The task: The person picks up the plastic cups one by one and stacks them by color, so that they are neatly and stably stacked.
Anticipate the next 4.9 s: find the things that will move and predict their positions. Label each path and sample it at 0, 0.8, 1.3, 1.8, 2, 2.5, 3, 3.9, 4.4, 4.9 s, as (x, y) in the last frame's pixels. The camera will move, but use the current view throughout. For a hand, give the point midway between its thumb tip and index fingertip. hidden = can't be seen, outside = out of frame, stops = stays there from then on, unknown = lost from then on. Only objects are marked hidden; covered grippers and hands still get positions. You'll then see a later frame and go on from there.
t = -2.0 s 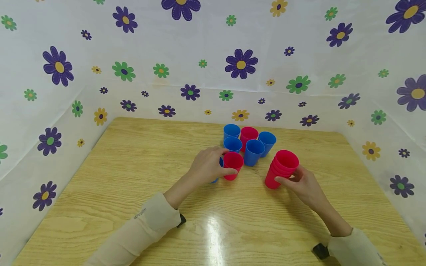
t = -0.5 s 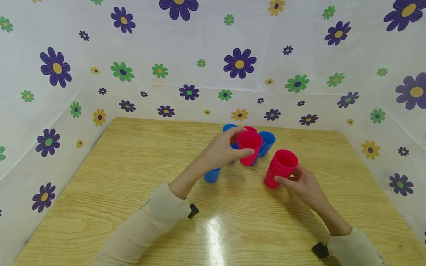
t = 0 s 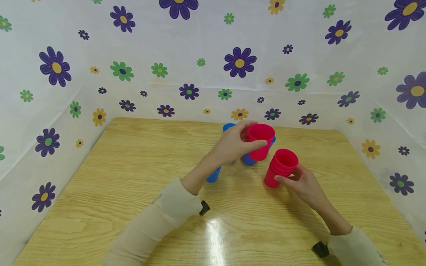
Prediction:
red plastic cup: (260, 141) (290, 141) (292, 148) (286, 161) stops
left hand: (261, 133) (291, 132) (294, 139) (292, 144) (287, 140) (264, 125) (249, 122) (248, 131) stops

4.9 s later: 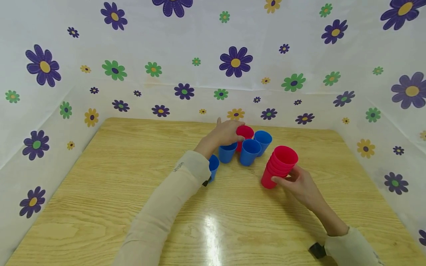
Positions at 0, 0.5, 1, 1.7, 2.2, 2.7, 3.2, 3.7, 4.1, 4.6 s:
red plastic cup: (245, 135) (245, 128) (240, 124) (241, 123) (264, 132) (287, 137) (294, 142) (292, 146) (291, 148) (289, 151)
left hand: (245, 131) (246, 121) (241, 117) (241, 115) (263, 121) (287, 126) (295, 132) (293, 137) (292, 140) (291, 143)

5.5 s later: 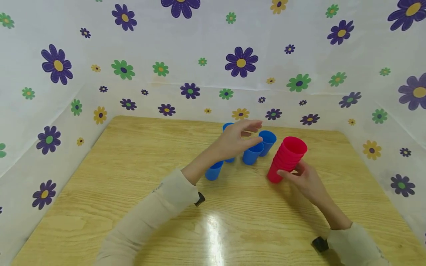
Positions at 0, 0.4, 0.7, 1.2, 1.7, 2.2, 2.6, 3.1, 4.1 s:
red plastic cup: (288, 157) (296, 150) (302, 148) (310, 146) stops
red plastic cup: (292, 150) (300, 144) (307, 142) (315, 139) stops
stack of red plastic cups: (280, 167) (288, 161) (294, 158) (301, 156) stops
blue plastic cup: (214, 170) (214, 170) (214, 170) (214, 170) (214, 170) (207, 167) (207, 166) (200, 166) (184, 157)
left hand: (262, 131) (241, 126) (227, 128) (213, 141) (212, 154) (217, 159) (218, 159) (210, 159) (195, 152)
right hand: (279, 164) (287, 158) (293, 154) (300, 151) (304, 149) (329, 144) (331, 145) (305, 149) (265, 153)

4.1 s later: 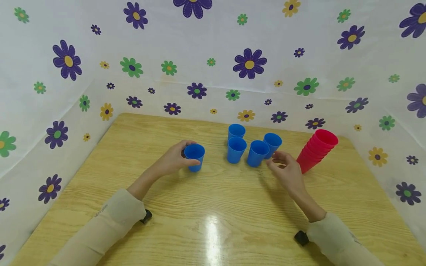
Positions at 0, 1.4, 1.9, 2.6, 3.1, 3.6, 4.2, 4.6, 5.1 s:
blue plastic cup: (258, 153) (257, 153) (257, 154) (265, 159) (256, 157) (235, 149) (214, 141) (205, 138) (197, 139)
right hand: (270, 156) (259, 150) (259, 149) (266, 153) (255, 150) (234, 143) (214, 135) (202, 131) (196, 133)

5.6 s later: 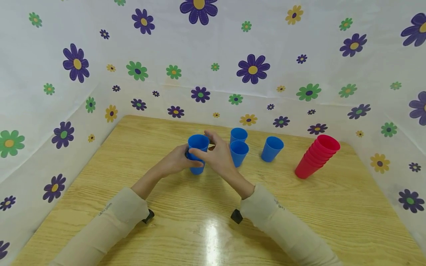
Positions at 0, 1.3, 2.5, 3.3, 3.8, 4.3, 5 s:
blue plastic cup: (272, 149) (272, 149) (271, 149) (272, 158) (267, 162) (258, 164) (244, 161)
right hand: (199, 139) (277, 139) (270, 144) (273, 152) (268, 158) (259, 159) (243, 156)

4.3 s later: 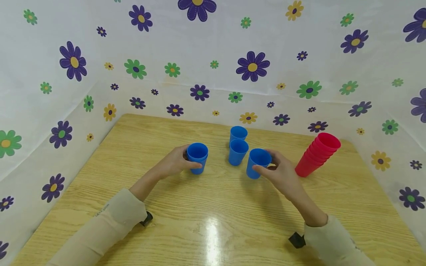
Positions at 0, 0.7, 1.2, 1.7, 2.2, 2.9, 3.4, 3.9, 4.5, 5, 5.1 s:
blue plastic cup: (258, 163) (243, 160) (232, 152) (222, 140) (207, 134) (198, 143) (197, 149) hidden hidden (198, 148) (197, 148)
right hand: (258, 158) (243, 154) (231, 145) (221, 133) (208, 127) (200, 135) (218, 141) (236, 141) (253, 142) (249, 147) (248, 147)

